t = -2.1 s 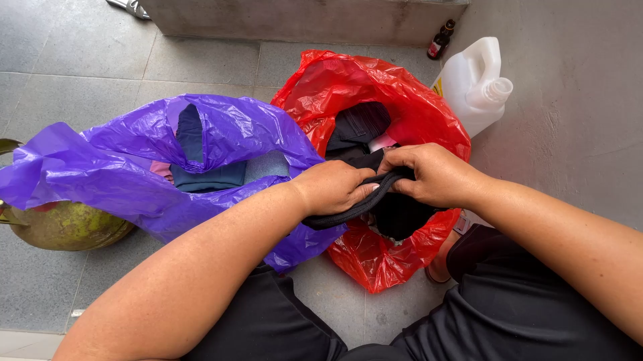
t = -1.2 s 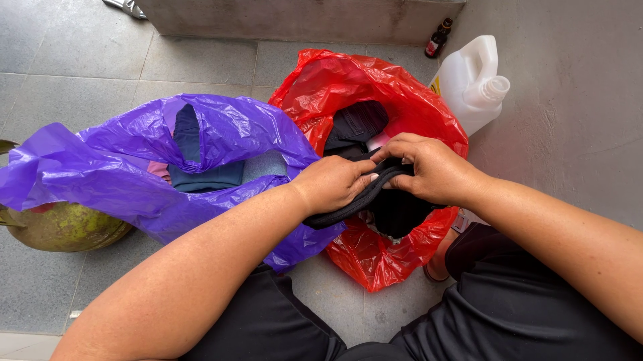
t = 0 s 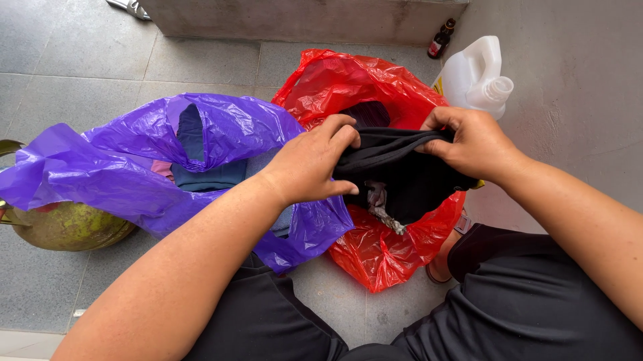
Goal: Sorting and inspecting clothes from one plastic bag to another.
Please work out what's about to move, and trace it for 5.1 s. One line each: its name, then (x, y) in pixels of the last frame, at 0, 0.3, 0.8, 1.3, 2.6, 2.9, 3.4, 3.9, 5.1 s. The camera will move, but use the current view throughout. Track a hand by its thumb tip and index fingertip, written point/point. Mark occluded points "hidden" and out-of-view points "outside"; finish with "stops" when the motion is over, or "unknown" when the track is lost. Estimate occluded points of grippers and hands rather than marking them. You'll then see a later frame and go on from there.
black T-shirt with dog print: (404, 172) (404, 168) (401, 166) (403, 169) (401, 192) (402, 177) (426, 147) (486, 124) (421, 186)
left hand: (351, 195)/(350, 146) (346, 183)/(344, 157) (334, 151)/(329, 139) (345, 167)/(334, 157) (378, 177)/(394, 159) (371, 142)/(375, 126) (379, 189)/(379, 162) (400, 182)/(400, 158) (395, 161)/(409, 155)
right hand: (422, 151)/(424, 140) (428, 146)/(430, 135) (429, 149)/(430, 136) (427, 155)/(426, 141) (420, 207)/(410, 173) (419, 168)/(404, 157) (459, 136)/(438, 125) (573, 52)/(562, 33) (440, 107)/(440, 98)

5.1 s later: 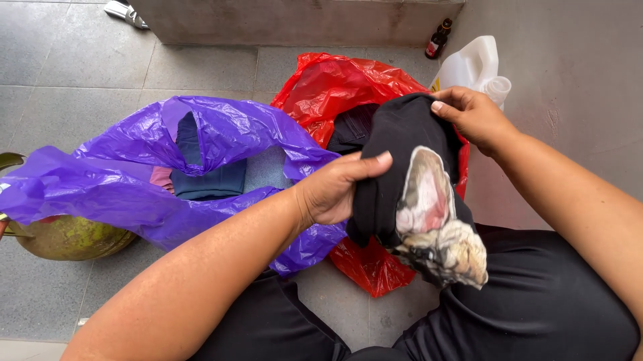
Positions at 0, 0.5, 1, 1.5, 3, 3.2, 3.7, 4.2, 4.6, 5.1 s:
black T-shirt with dog print: (417, 186) (355, 146) (385, 155) (395, 145) (436, 140) (422, 140) (390, 120) (399, 139) (403, 164) (420, 150)
left hand: (388, 160)/(403, 154) (321, 102)/(330, 99) (332, 108)/(351, 107) (324, 99)/(340, 99) (355, 128)/(348, 94) (353, 114)/(342, 98) (334, 100)/(328, 86) (380, 129)/(376, 109) (376, 130)/(377, 113) (349, 146)/(352, 137)
right hand: (434, 107)/(433, 98) (424, 137)/(418, 125) (410, 137)/(398, 124) (453, 116)/(423, 99) outside/(592, 39) (612, 31)/(552, 51) (494, 63)/(478, 62) (460, 96)/(464, 61) (431, 158)/(417, 133) (467, 133)/(454, 126)

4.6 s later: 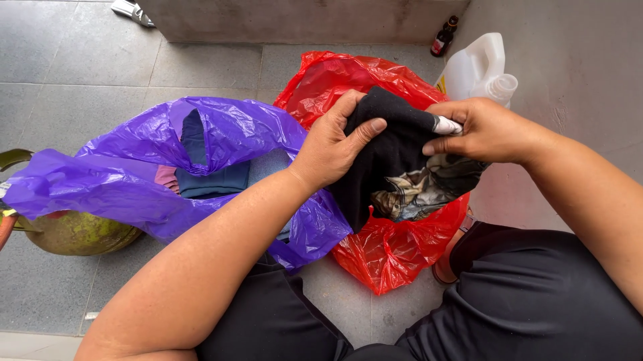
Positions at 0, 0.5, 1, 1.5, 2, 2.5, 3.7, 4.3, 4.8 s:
black T-shirt with dog print: (407, 160) (425, 147) (443, 147) (409, 154) (386, 130) (387, 143) (400, 117) (399, 105) (393, 121)
left hand: (380, 126)/(380, 109) (353, 143)/(356, 134) (360, 172)/(363, 154) (368, 179)/(385, 178) (308, 118)/(349, 89) (272, 87)/(304, 61) (318, 114)/(316, 93) (325, 126)/(315, 68) (321, 119)/(315, 83)
right hand: (435, 155)/(422, 130) (472, 129)/(459, 123) (496, 109)/(482, 107) (466, 93)/(459, 90) (460, 100)/(454, 97) (511, 73)/(488, 73) (482, 90)/(489, 51) (475, 96)/(482, 41) (466, 118)/(462, 63)

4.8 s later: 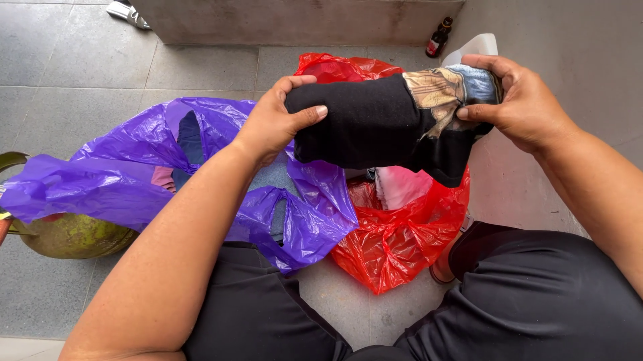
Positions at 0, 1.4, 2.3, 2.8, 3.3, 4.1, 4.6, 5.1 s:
black T-shirt with dog print: (394, 120) (373, 169) (364, 148) (363, 159) (373, 179) (440, 151) (387, 185) (352, 130)
left hand: (321, 118)/(315, 83) (352, 169)/(367, 135) (331, 154)/(338, 128) (347, 165)/(361, 136) (368, 181)/(384, 138) (350, 199)/(360, 167) (378, 185)/(376, 155) (324, 131)/(326, 116)
right hand: (467, 117)/(462, 63) (442, 104)/(439, 115) (418, 110)/(422, 88) (447, 104)/(439, 71) (414, 173)/(400, 103) (497, 101)/(489, 77) (418, 128)/(416, 75) (394, 115)/(381, 109)

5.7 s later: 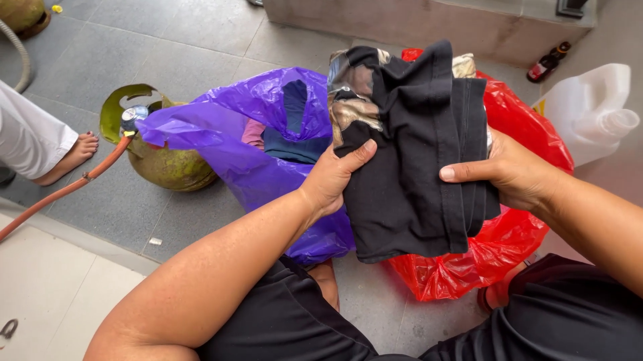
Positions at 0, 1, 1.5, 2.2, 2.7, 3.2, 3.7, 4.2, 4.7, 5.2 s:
black T-shirt with dog print: (412, 155) (346, 115) (342, 147) (290, 171) (297, 184) (301, 185) (304, 180) (297, 179) (297, 175) (295, 156)
purple plastic bag: (273, 160) (290, 184) (301, 165) (300, 161) (290, 168) (285, 170) (278, 171) (293, 171) (287, 164) (293, 154)
left hand: (370, 146)/(374, 139) (343, 282)/(313, 277) (254, 202)/(240, 163) (317, 288)/(318, 241) (331, 297)/(326, 275) (351, 260)/(335, 252) (317, 207)/(324, 156) (317, 202)/(328, 159) (323, 204)/(333, 161) (421, 191)/(438, 166)
right hand: (454, 175)/(438, 139) (397, 124)/(385, 77) (348, 160)/(345, 122) (306, 185)/(300, 155) (332, 201)/(327, 172) (344, 216)/(343, 200) (349, 136)/(363, 86) (396, 71)/(384, 69) (423, 129)/(434, 105) (524, 142)/(524, 129)

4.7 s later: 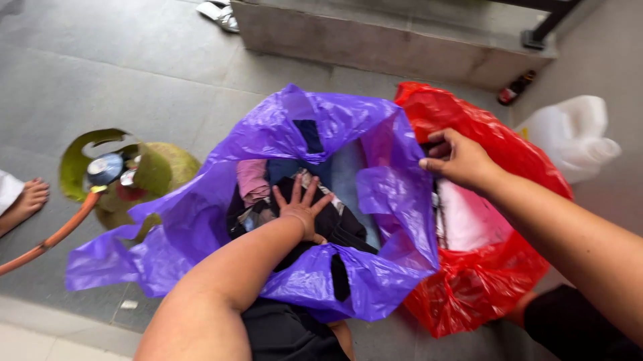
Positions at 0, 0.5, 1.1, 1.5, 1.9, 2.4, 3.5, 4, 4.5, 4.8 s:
black T-shirt with dog print: (296, 216) (296, 198) stops
purple plastic bag: (286, 206) (294, 197) (274, 188) stops
white garment: (470, 216) (470, 216) (470, 216) (470, 216) (470, 216) (468, 201) (450, 206) (449, 204) (453, 200) (471, 195)
left hand: (323, 242)/(329, 195) (432, 229)/(446, 203) (424, 215)/(423, 206) (416, 225)/(418, 221) (420, 226)/(420, 223) (414, 226)/(415, 220) (431, 207)/(419, 185) (418, 201)/(431, 179) (413, 202)/(427, 180) (415, 212)/(434, 188)
right hand: (426, 164)/(434, 139) (530, 178)/(527, 164) (498, 177)/(493, 168) (474, 210)/(470, 204) (443, 225)/(451, 208) (455, 219)/(454, 205) (453, 197)/(453, 198) (460, 235)/(454, 235) (469, 204)/(463, 204) (497, 174)/(485, 178)

